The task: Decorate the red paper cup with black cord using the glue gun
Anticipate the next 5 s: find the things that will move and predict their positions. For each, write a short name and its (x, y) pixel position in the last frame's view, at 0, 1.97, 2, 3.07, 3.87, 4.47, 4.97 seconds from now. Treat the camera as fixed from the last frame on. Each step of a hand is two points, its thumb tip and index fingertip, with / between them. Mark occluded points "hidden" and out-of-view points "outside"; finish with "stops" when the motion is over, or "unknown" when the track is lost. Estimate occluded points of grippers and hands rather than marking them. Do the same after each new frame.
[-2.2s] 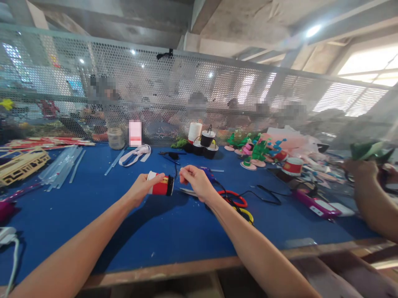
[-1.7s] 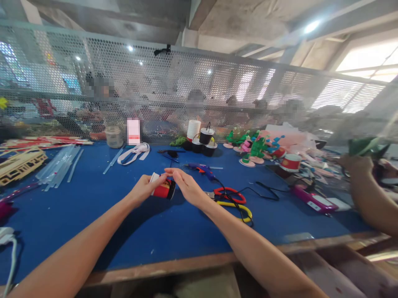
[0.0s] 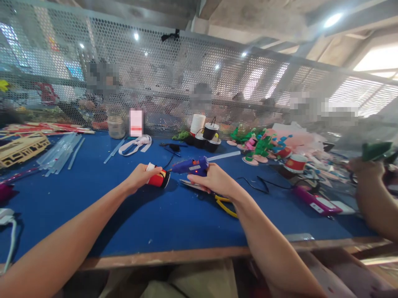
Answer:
blue hot glue gun: (192, 166) (190, 170) (190, 170) (191, 168) (189, 174) (188, 175) (191, 167)
right hand: (188, 177)/(195, 183) (188, 180)/(194, 187) (188, 179)/(195, 186) (190, 179)/(196, 187) (188, 183)/(197, 192) (188, 184)/(194, 191) (190, 178)/(196, 186)

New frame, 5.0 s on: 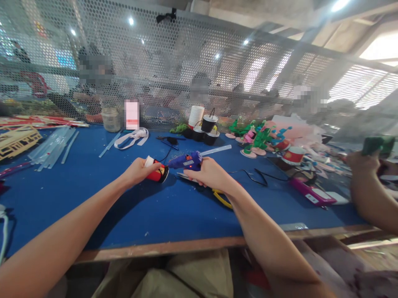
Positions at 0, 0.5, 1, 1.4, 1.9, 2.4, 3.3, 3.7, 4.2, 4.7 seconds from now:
blue hot glue gun: (187, 161) (186, 160) (187, 161) (185, 166) (187, 163) (185, 159) (192, 153) (195, 154) (200, 155) (200, 155)
black cord: (167, 156) (167, 155) (167, 155) (166, 156) (166, 155) (167, 155) (165, 155) (165, 154) (170, 162) (177, 162)
left hand: (163, 165)/(156, 174) (162, 165)/(156, 174) (163, 165)/(156, 175) (162, 163)/(157, 173) (162, 164)/(158, 172) (162, 165)/(156, 173) (162, 164)/(152, 173) (163, 166)/(154, 176) (170, 172)/(158, 182) (168, 165)/(165, 174)
right hand: (186, 171)/(192, 180) (186, 171)/(191, 178) (186, 172)/(193, 181) (184, 176)/(196, 186) (185, 173)/(192, 182) (184, 171)/(189, 178) (192, 152)/(197, 163) (181, 150)/(185, 158) (167, 155)/(169, 158) (181, 147)/(182, 152)

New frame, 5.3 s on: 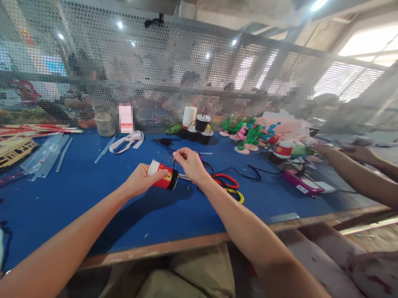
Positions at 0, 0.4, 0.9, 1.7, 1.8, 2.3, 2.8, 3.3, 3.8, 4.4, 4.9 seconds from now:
red paper cup: (164, 176) (163, 175) (161, 174) (160, 174) (160, 174) (160, 173) (161, 173) (159, 164) (154, 171) (157, 174) (157, 175)
black cord: (174, 166) (173, 166) (172, 168) (171, 168) (171, 168) (172, 169) (172, 168) (169, 162) (164, 156) (165, 165) (159, 157)
left hand: (169, 174)/(160, 183) (169, 174)/(161, 182) (166, 171)/(160, 180) (165, 169)/(161, 175) (165, 169)/(161, 174) (164, 167)/(162, 175) (164, 168)/(163, 175) (164, 171)/(163, 169) (161, 161)/(161, 168) (163, 167)/(161, 175) (164, 168)/(161, 176)
right hand: (174, 153)/(176, 157) (171, 156)/(173, 160) (168, 160)/(171, 163) (163, 160)/(169, 167) (163, 161)/(168, 167) (163, 162)/(168, 168) (165, 161)/(169, 167) (166, 156)/(172, 164) (168, 159)/(172, 167) (165, 158)/(158, 160) (177, 148)/(175, 150)

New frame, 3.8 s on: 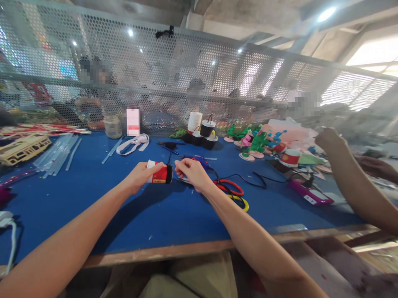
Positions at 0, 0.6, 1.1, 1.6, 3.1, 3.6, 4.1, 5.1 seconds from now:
blue hot glue gun: (198, 160) (198, 160) hidden hidden (185, 170) (186, 169) (187, 167) (188, 165)
black cord: (170, 159) (171, 168) (165, 160) (163, 161) (164, 160) hidden hidden (164, 159)
left hand: (167, 164)/(166, 170) (169, 170)/(166, 178) (170, 171)/(166, 178) (168, 173)/(163, 180) (162, 169)/(160, 175) unknown
right hand: (174, 162)/(177, 170) (172, 161)/(164, 163) (183, 152)/(180, 154) unknown

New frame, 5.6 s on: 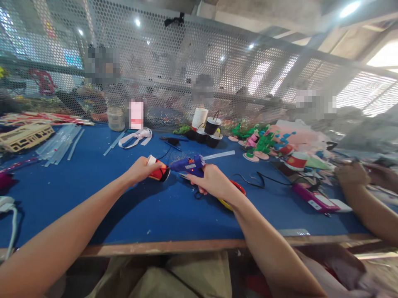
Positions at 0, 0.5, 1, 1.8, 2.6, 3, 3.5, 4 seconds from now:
blue hot glue gun: (190, 164) (188, 168) (189, 161) (191, 160) (190, 164) (190, 157) (219, 119) (184, 154)
right hand: (188, 176)/(193, 181) (187, 178)/(191, 183) (187, 172)/(192, 177) (188, 172)/(193, 178) (188, 176)/(194, 182) (188, 168)/(191, 171) (214, 129)/(218, 135) (186, 154)/(192, 158)

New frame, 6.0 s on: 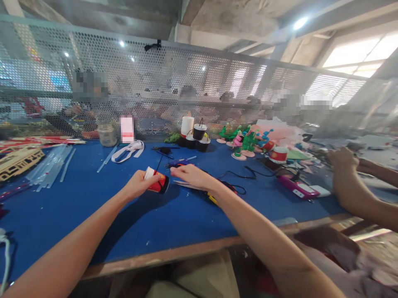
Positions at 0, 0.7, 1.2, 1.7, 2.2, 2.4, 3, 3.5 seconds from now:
black cord: (159, 164) (170, 170) (171, 171) stops

